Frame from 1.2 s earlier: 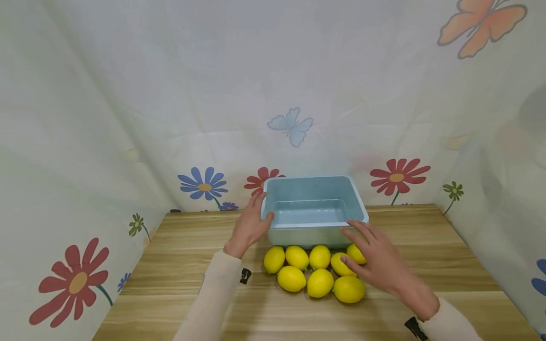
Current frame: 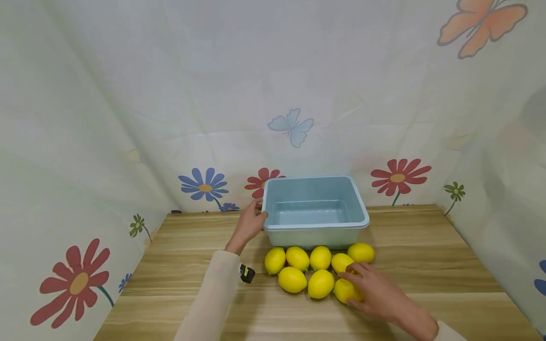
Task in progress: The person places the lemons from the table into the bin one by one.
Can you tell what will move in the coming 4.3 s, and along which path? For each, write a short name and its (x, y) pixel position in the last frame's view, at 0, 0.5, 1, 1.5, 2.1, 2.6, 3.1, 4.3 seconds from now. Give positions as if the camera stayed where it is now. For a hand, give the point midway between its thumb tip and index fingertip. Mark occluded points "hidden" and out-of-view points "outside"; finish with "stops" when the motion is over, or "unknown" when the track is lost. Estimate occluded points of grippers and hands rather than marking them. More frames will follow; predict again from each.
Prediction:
yellow lemon: (347, 291) (347, 295) (348, 298) (347, 282) (346, 251) (342, 235) (342, 216) (330, 191)
right hand: (335, 285) (333, 292) (332, 296) (333, 280) (332, 251) (327, 234) (327, 217) (318, 194)

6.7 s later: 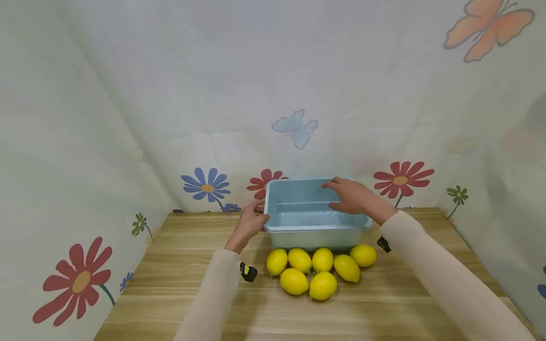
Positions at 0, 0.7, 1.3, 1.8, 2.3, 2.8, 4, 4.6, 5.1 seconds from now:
right hand: (319, 197) (323, 208) (325, 228) (328, 252) (331, 259) (332, 264) (331, 277) (333, 272) (335, 259)

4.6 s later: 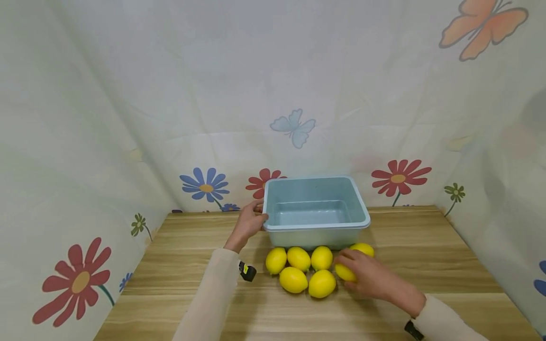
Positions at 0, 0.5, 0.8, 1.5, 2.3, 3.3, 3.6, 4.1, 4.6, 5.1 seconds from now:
yellow lemon: (346, 272) (347, 258) (350, 249) (345, 219) (336, 196) (336, 186) (334, 188) (334, 189) (331, 211) (331, 211)
right hand: (332, 270) (333, 258) (334, 248) (327, 220) (322, 197) (324, 188) (323, 191) (324, 192) (323, 190) (321, 185)

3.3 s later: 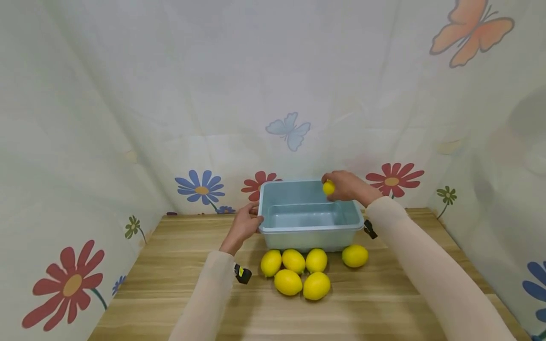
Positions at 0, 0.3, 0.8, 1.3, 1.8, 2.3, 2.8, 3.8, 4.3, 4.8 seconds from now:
yellow lemon: (329, 189) (327, 190) (327, 192) (324, 213) stops
right hand: (319, 191) (318, 193) (319, 194) (318, 193) (316, 188) (313, 195) (318, 206) (331, 237) (335, 256) (341, 260)

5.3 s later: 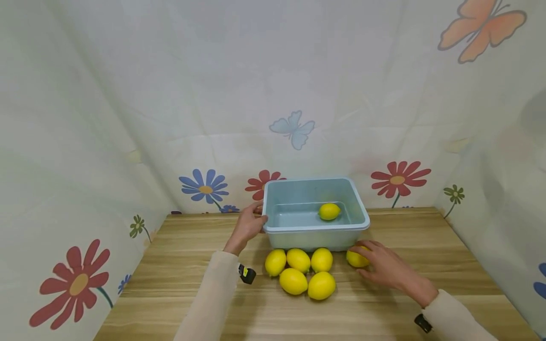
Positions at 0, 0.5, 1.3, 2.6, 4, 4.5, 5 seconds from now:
yellow lemon: (357, 258) (358, 265) (358, 268) (346, 253) (333, 210) (332, 201) (326, 196)
right hand: (347, 258) (345, 262) (345, 265) (331, 254) (320, 213) (318, 204) (314, 198)

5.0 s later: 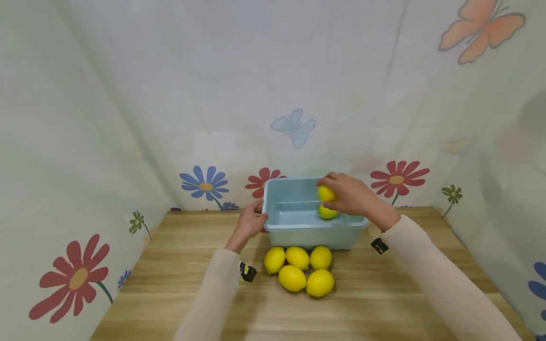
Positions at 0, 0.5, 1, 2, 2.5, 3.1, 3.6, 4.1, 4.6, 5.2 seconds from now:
yellow lemon: (327, 193) (326, 187) (325, 183) (333, 198) (334, 220) stops
right hand: (314, 196) (315, 190) (314, 187) (320, 198) (321, 195) (323, 191) (321, 200) (317, 212) (311, 235) (308, 261)

